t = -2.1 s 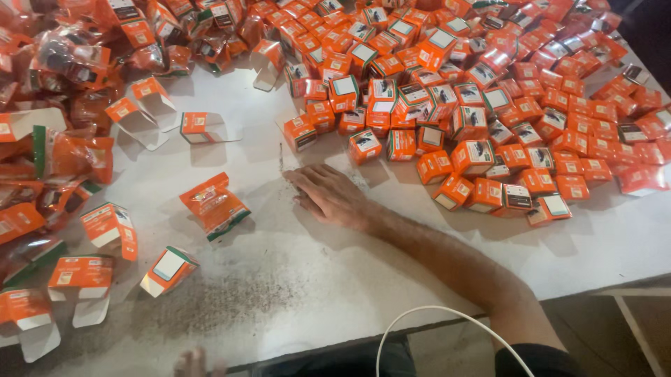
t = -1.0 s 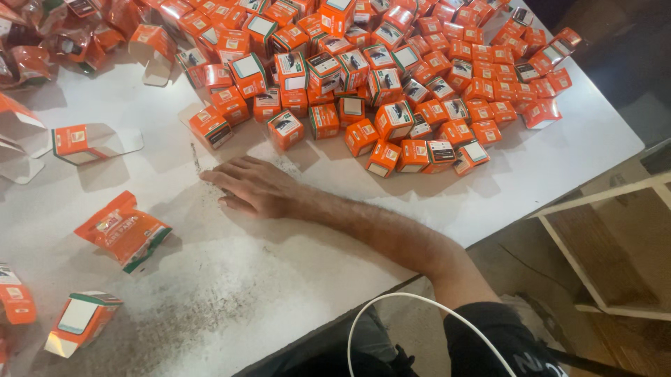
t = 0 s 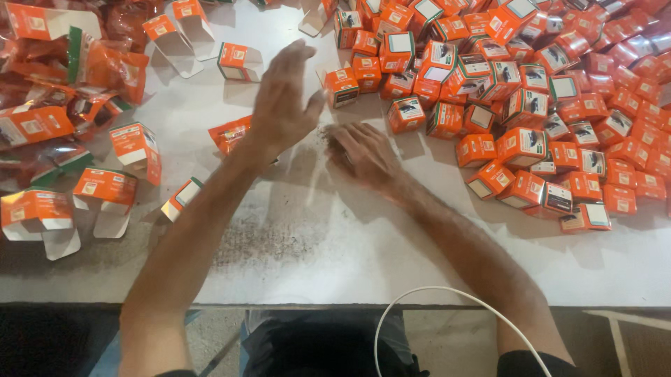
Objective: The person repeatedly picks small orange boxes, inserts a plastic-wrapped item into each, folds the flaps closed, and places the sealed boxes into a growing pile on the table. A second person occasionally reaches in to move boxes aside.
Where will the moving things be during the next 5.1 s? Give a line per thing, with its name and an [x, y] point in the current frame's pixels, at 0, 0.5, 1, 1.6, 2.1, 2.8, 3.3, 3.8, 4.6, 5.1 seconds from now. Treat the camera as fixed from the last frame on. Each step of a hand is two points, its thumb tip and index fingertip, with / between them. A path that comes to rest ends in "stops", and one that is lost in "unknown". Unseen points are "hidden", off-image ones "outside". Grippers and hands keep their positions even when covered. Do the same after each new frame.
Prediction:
small orange box: [341, 87] [359, 109] [330, 146] [324, 147] [316, 146] [320, 149] [317, 154] [323, 156] [385, 109] [385, 109]
orange plastic packet: [233, 136] [233, 136] [262, 173] [321, 151] [316, 154] [316, 151] hidden hidden hidden hidden
small orange box: [239, 62] [239, 62] [239, 62] [239, 62] [239, 62] [239, 62] [239, 62] [239, 62] [213, 36] [351, 151]
left hand: [323, 90]/[309, 49] [340, 146]/[370, 96] [258, 206]/[251, 170] [305, 163]/[306, 136] [311, 143]/[306, 127] [300, 137]/[310, 137] [311, 142]/[304, 147] [308, 178]/[313, 155] [237, 77]/[213, 41] [321, 199]/[331, 168]
right hand: [333, 150]/[331, 128] [363, 131]/[371, 88] [320, 189]/[333, 153] [311, 176]/[308, 144] [314, 178]/[326, 127] [322, 174]/[321, 144] [328, 181]/[321, 148] [325, 176]/[336, 136] [329, 191]/[338, 141] [311, 211]/[300, 154]

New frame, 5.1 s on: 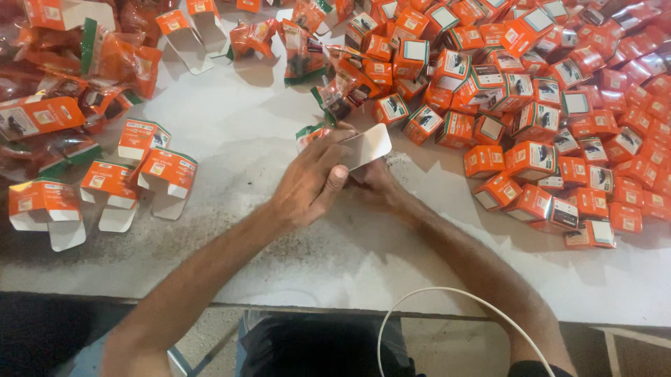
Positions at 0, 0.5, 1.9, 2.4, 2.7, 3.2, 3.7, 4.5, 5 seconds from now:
small orange box: [359, 150] [375, 126] [335, 166] [330, 169] [316, 174] [310, 167] [326, 174] [319, 178] [324, 176]
orange plastic packet: [316, 133] [328, 138] [330, 173] [332, 175] [313, 186] [312, 180] hidden hidden hidden
left hand: [345, 168]/[352, 151] [313, 158]/[324, 121] [329, 181]/[317, 173] [326, 178]/[329, 161] [310, 181]/[294, 160] [312, 168]/[304, 161] [322, 164]/[319, 170] [317, 192]/[316, 179] [310, 197]/[316, 189]
right hand: [334, 182]/[330, 144] [358, 146]/[374, 115] [320, 196]/[320, 155] [331, 197]/[324, 157] [318, 208]/[319, 169] [322, 200]/[315, 166] [334, 202]/[335, 179] [327, 200]/[338, 159] [321, 198]/[330, 154]

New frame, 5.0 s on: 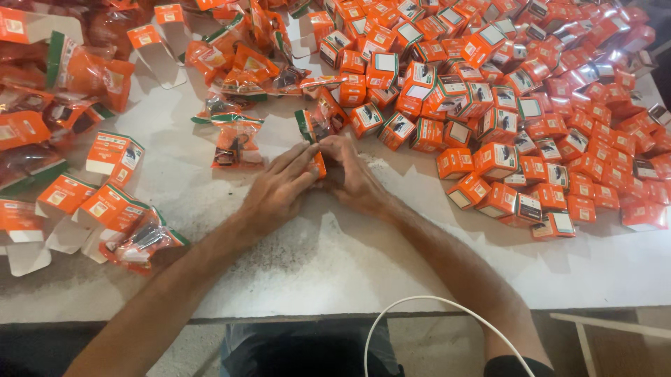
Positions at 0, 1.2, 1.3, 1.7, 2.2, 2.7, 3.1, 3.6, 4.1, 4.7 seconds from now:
small orange box: [151, 47] [151, 47] [151, 47] [151, 47] [151, 47] [168, 53] [278, 141] [328, 164] [330, 180] [325, 172]
orange plastic packet: [238, 141] [238, 141] [238, 141] [238, 141] [238, 141] [238, 141] [238, 141] [258, 151] [318, 189] [332, 174]
left hand: [307, 182]/[313, 173] [302, 170]/[294, 142] [303, 171]/[295, 143] [285, 166]/[278, 149] [163, 59]/[135, 20] [173, 52]/[150, 24] [260, 151]/[271, 129] [273, 185]/[271, 142] [317, 210]/[309, 202] [323, 178]/[324, 161]
right hand: [316, 185]/[323, 143] [340, 151]/[384, 129] [337, 153]/[377, 129] [328, 171]/[333, 144] [313, 208]/[342, 216] outside/[301, 361] [268, 213]/[314, 141] [333, 192]/[348, 146] [325, 204]/[332, 173] [326, 192]/[331, 164]

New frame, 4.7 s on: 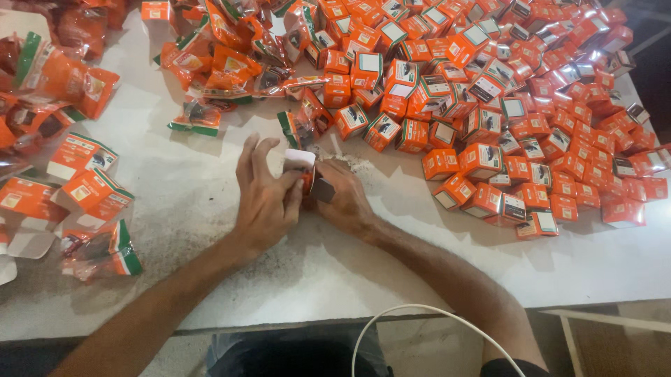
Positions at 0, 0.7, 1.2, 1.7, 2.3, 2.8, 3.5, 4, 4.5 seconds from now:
small orange box: [303, 176] [298, 175] [302, 180] [308, 181] [388, 77] [385, 93] stops
small orange box: hidden [113, 91] [113, 91] [113, 91] [202, 93] [285, 94] [315, 172] [321, 163] [320, 158]
orange plastic packet: [304, 120] [304, 120] [304, 120] [304, 120] [304, 120] [304, 120] [287, 137] [318, 170] [313, 165]
left hand: [297, 184]/[298, 168] [285, 180]/[292, 169] [297, 185]/[302, 168] [300, 202]/[293, 191] [187, 105]/[147, 73] [284, 149]/[288, 134] [285, 160]/[279, 141] [306, 172]/[308, 153] [313, 162]/[319, 146]
right hand: [301, 197]/[305, 170] [300, 200]/[297, 173] [300, 201]/[307, 173] [306, 202]/[322, 174] [327, 139]/[373, 107] [293, 172]/[311, 124] [312, 197]/[325, 159] [309, 179]/[312, 148] [314, 188]/[321, 153]

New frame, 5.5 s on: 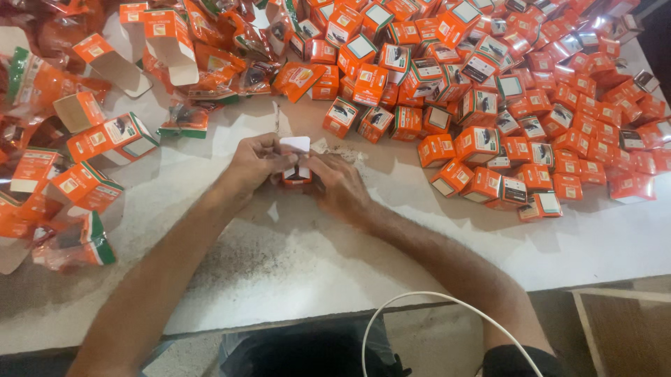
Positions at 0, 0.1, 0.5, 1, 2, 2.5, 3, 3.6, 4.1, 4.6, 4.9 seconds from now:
small orange box: [296, 163] [298, 159] [313, 165] [309, 150] hidden hidden hidden hidden hidden hidden hidden
small orange box: [168, 41] [168, 41] [168, 41] [168, 41] [185, 31] [297, 162] [294, 171] [299, 160] [289, 162] stops
orange plastic packet: [186, 121] [186, 121] [186, 121] [186, 121] [186, 121] [189, 127] [227, 122] [300, 164] [291, 167] hidden hidden
left hand: [293, 159]/[293, 154] [298, 158]/[296, 151] [309, 185]/[312, 160] [299, 172]/[297, 164] [199, 49]/[160, 7] [212, 116]/[182, 103] [227, 145]/[213, 137] [298, 181]/[296, 162] [283, 162]/[279, 153] [270, 153]/[285, 149] [289, 154]/[293, 145]
right hand: [304, 186]/[299, 160] [306, 184]/[303, 159] [321, 179]/[326, 152] [312, 176]/[317, 142] [303, 190]/[302, 147] [295, 192]/[297, 157] [296, 200]/[293, 162] [305, 187]/[296, 159] [291, 193]/[299, 148] [299, 185]/[289, 156] [300, 185]/[301, 160]

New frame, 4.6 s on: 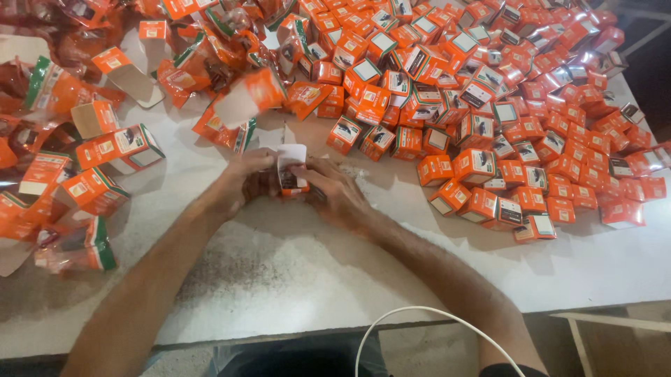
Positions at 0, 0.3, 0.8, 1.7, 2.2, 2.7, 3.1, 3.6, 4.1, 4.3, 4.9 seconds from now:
small orange box: [253, 95] [253, 95] [253, 95] [205, 90] [284, 149] [306, 156] [304, 176] [296, 174] [280, 166] [282, 169] [287, 185]
orange plastic packet: [225, 129] [225, 129] [225, 129] [225, 129] [292, 177] [278, 184] [294, 190] [300, 180] [290, 176] hidden hidden
left hand: [278, 165]/[291, 163] [294, 168]/[298, 159] [290, 188]/[290, 176] [199, 110]/[179, 78] [281, 164]/[289, 136] [259, 190]/[264, 173] [286, 190]/[292, 173] [287, 178]/[289, 166] [278, 158]/[280, 151] [275, 174]/[287, 153] [281, 182]/[290, 167]
right hand: [302, 197]/[295, 169] [303, 197]/[306, 173] [305, 194]/[313, 166] [293, 173]/[335, 119] [294, 196]/[301, 135] [302, 177]/[317, 147] [303, 185]/[305, 162] [294, 198]/[299, 175] [292, 196]/[291, 158] [293, 196]/[289, 167] [294, 202]/[300, 168]

